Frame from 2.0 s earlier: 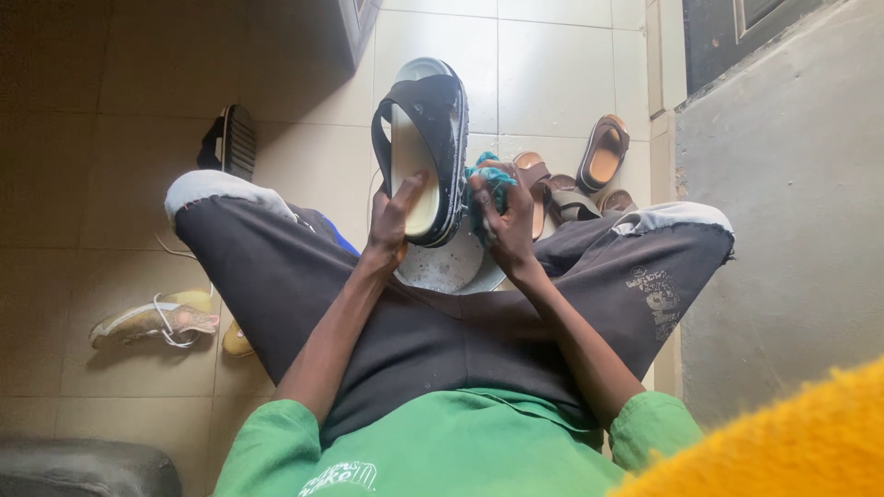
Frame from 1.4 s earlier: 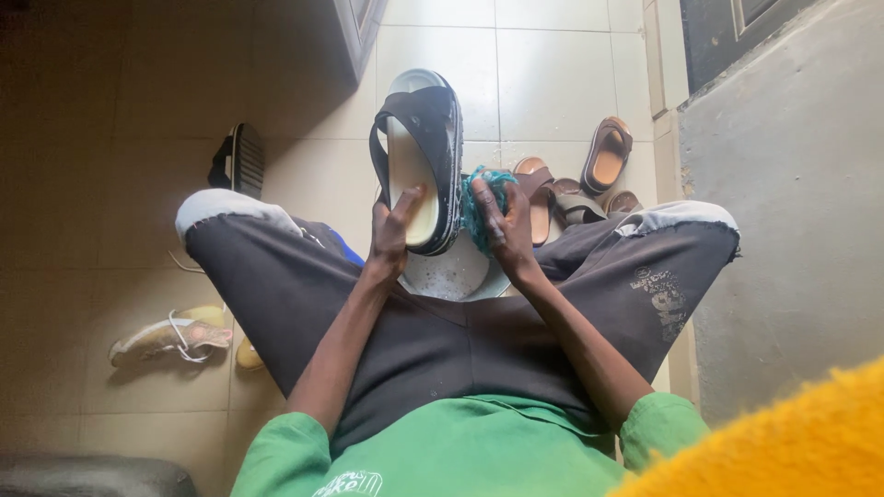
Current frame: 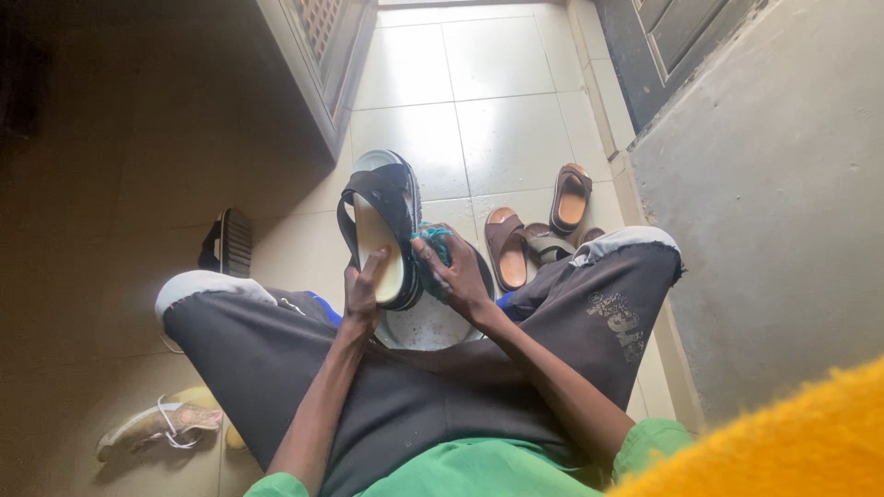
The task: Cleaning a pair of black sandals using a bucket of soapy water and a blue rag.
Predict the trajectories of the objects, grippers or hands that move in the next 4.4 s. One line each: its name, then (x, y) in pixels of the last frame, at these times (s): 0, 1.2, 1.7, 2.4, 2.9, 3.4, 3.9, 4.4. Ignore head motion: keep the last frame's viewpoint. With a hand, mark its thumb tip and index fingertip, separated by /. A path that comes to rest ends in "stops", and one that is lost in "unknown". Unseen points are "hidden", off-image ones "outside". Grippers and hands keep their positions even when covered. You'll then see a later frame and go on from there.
black cross-strap sandal: (383, 228) (389, 232) (393, 228) (423, 244) (412, 233) (403, 228) (448, 264) (426, 247)
blue rag: (434, 248) (421, 255) (419, 216) (486, 177) (454, 212) (439, 246) (536, 184) (485, 209)
left hand: (383, 251)/(392, 247) (385, 252)/(401, 260) (380, 251)/(397, 243) (404, 276)/(419, 262) (395, 263)/(412, 257) (390, 260)/(408, 256) (423, 300)/(424, 288) (416, 276)/(417, 269)
right hand: (416, 242)/(419, 237) (408, 261)/(414, 249) (402, 228)/(411, 212) (474, 184)/(477, 172) (438, 222)/(443, 204) (421, 257)/(432, 236) (523, 181)/(522, 185) (471, 207)/(473, 190)

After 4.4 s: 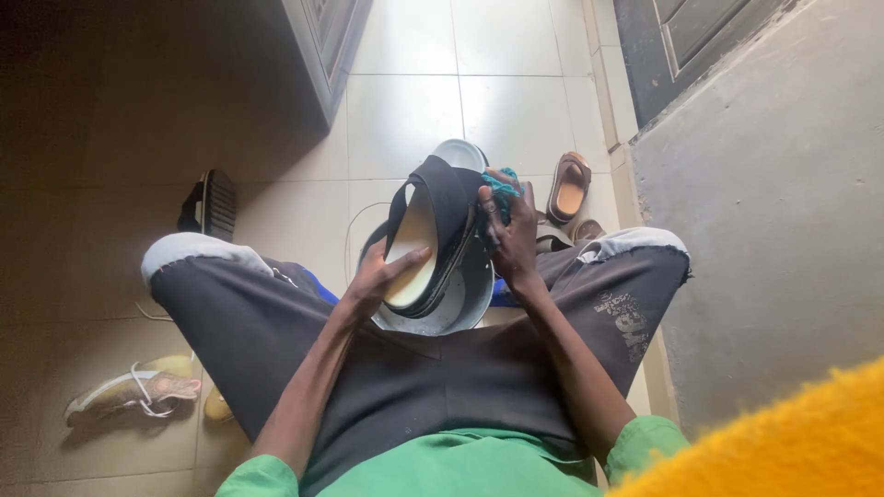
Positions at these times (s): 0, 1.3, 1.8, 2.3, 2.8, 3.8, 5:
black cross-strap sandal: (435, 228) (456, 239) (441, 224) (450, 246) (448, 238) (458, 260) (382, 204)
blue rag: (501, 193) (541, 180) (526, 168) (537, 179) (534, 182) (544, 184) (428, 235)
left hand: (424, 256)/(424, 250) (441, 273)/(438, 252) (415, 264)/(423, 253) (430, 281)/(428, 259) (433, 272)/(430, 254) (439, 292)/(441, 260) (381, 227)/(395, 222)
right hand: (488, 190)/(489, 173) (528, 180)/(528, 172) (514, 171)/(513, 156) (522, 176)/(520, 165) (520, 174)/(522, 164) (533, 181)/(532, 184) (410, 248)/(417, 228)

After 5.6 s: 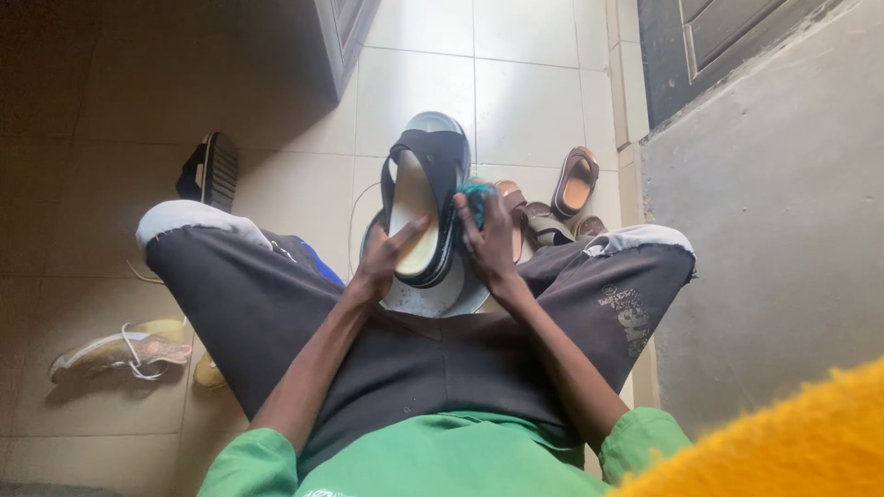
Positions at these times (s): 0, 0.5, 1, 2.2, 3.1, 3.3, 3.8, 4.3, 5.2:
black cross-strap sandal: (427, 197) (405, 202) (409, 201) (368, 188) (370, 158) (331, 141) (358, 149) (362, 142) (386, 164)
blue rag: (477, 202) (452, 208) (457, 222) (428, 250) (438, 238) (427, 241) (416, 249) (409, 270) (456, 230)
left hand: (423, 225)/(429, 229) (412, 220)/(418, 229) (416, 221)/(406, 208) (379, 208)/(382, 212) (384, 198)/(352, 173) (360, 187)/(308, 165) (370, 194)/(318, 166) (368, 190)/(323, 162) (355, 199)/(383, 196)
right hand: (461, 198)/(466, 192) (438, 209)/(445, 198) (446, 215)/(451, 217) (418, 233)/(422, 231) (425, 226)/(430, 220) (411, 238)/(413, 213) (415, 268)/(398, 217) (410, 285)/(393, 231) (463, 210)/(451, 207)

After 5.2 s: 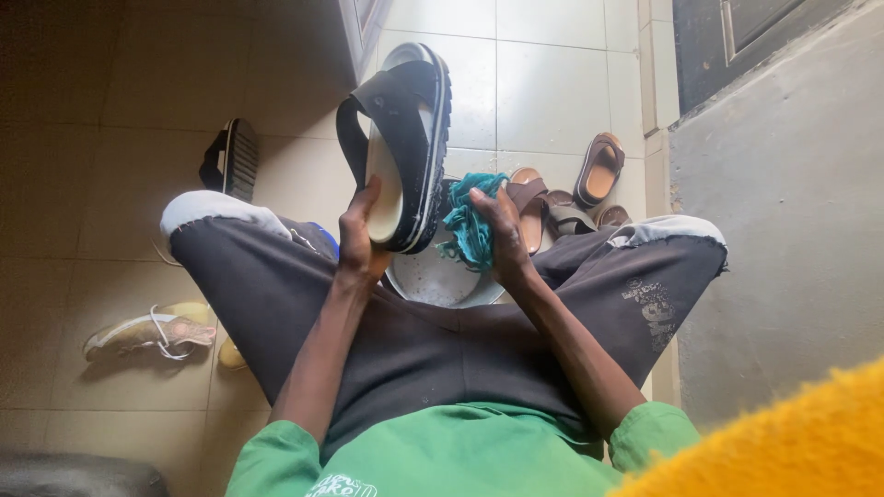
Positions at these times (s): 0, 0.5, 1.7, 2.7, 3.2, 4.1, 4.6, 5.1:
black cross-strap sandal: (401, 148) (401, 154) (459, 193) (513, 178) (539, 167) (529, 164) (522, 175) (514, 178)
blue rag: (471, 215) (477, 206) (548, 157) (610, 169) (637, 175) (622, 177) (593, 172) (586, 176)
left hand: (369, 183)/(398, 180) (376, 183)/(405, 179) (421, 211)/(441, 212) (435, 201)/(459, 183) (438, 190)/(461, 190) (393, 169)/(406, 166) (389, 174)/(382, 150) (424, 183)/(423, 170)
right hand: (478, 195)/(466, 192) (486, 189)/(478, 183) (539, 143)/(543, 140) (591, 155)/(602, 137) (620, 157)/(634, 145) (600, 157)/(619, 149) (557, 160)/(590, 146) (552, 163)/(582, 148)

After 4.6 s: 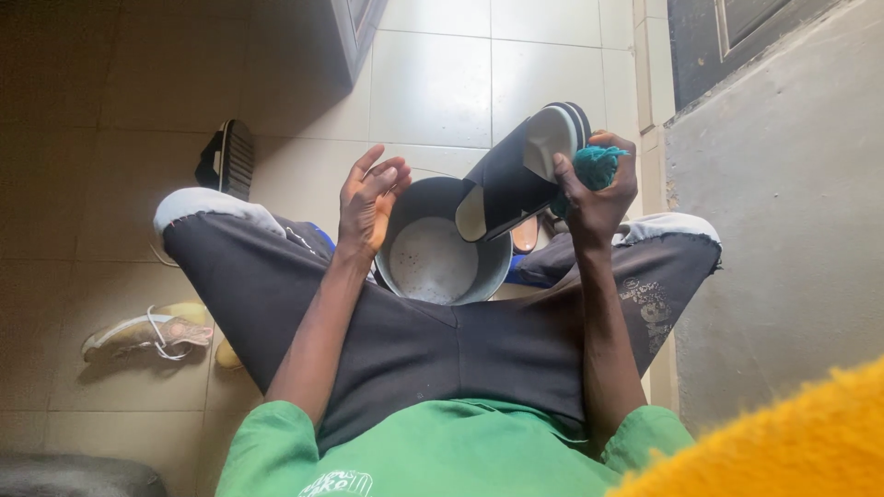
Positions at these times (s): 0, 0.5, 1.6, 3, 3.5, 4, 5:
black cross-strap sandal: (522, 171) (513, 174) (442, 225) (431, 203) (434, 185) (430, 226) (422, 210)
blue rag: (593, 168) (585, 172) (524, 138) (513, 137) (469, 189) (514, 153) (510, 150)
left hand: (389, 171)/(383, 148) (424, 180)/(424, 167) (471, 222)/(482, 223) (449, 195)/(462, 196) (420, 167)/(429, 161) (475, 242)/(480, 239) (465, 248)/(471, 237)
right hand: (556, 156)/(590, 142) (552, 159)/(582, 145) (504, 131)/(520, 134) (507, 144)/(511, 132) (454, 195)/(465, 179) (510, 155)/(516, 150) (509, 162)/(511, 152)

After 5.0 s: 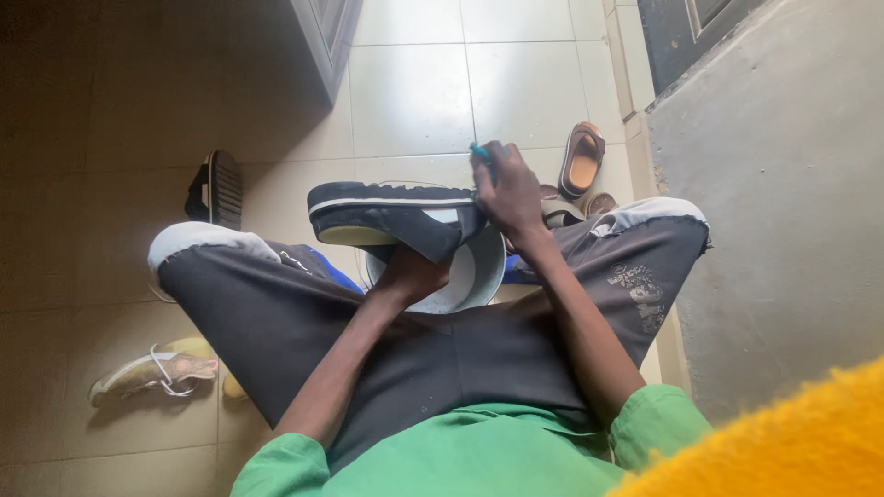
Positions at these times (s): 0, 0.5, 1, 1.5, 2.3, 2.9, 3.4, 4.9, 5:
blue rag: (481, 153) (476, 163) (473, 169) (480, 177) (462, 189) (461, 192) (462, 192) (466, 182) (482, 173)
right hand: (480, 165)/(482, 155) (468, 167)/(473, 163) (464, 172)/(468, 167) (468, 178)/(477, 173) (454, 194)/(461, 190) (453, 195)/(457, 189) (453, 196)/(460, 190) (457, 191)/(462, 185) (471, 179)/(479, 175)

